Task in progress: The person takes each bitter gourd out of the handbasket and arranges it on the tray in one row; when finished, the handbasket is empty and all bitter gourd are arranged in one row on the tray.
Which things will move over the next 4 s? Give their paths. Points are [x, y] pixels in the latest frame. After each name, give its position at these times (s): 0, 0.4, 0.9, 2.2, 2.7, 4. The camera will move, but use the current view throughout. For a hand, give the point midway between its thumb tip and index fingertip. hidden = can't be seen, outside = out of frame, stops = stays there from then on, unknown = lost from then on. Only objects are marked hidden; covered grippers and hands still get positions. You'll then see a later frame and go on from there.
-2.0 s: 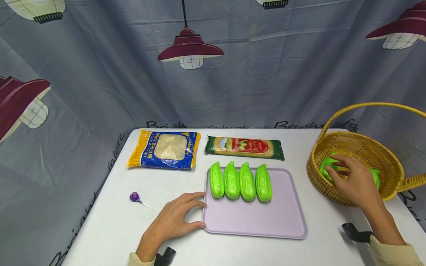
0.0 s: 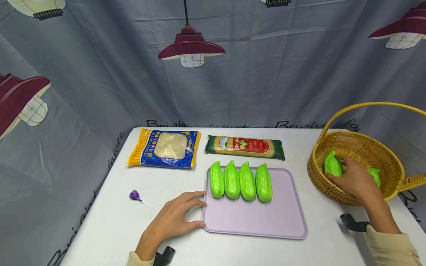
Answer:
green bitter gourd: [333, 165] [340, 161] [337, 160] [287, 181] [279, 184] [275, 184]
right hand: [339, 165] [346, 158] [341, 158] [290, 180] [281, 182] [286, 180]

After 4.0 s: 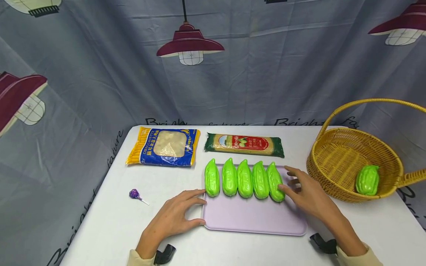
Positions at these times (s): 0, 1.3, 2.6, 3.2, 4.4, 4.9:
green bitter gourd: [367, 180] [367, 180] [359, 175] [354, 170] [341, 164] [327, 167]
right hand: [286, 178] [339, 171] [365, 167] [361, 168] [345, 166] [331, 171]

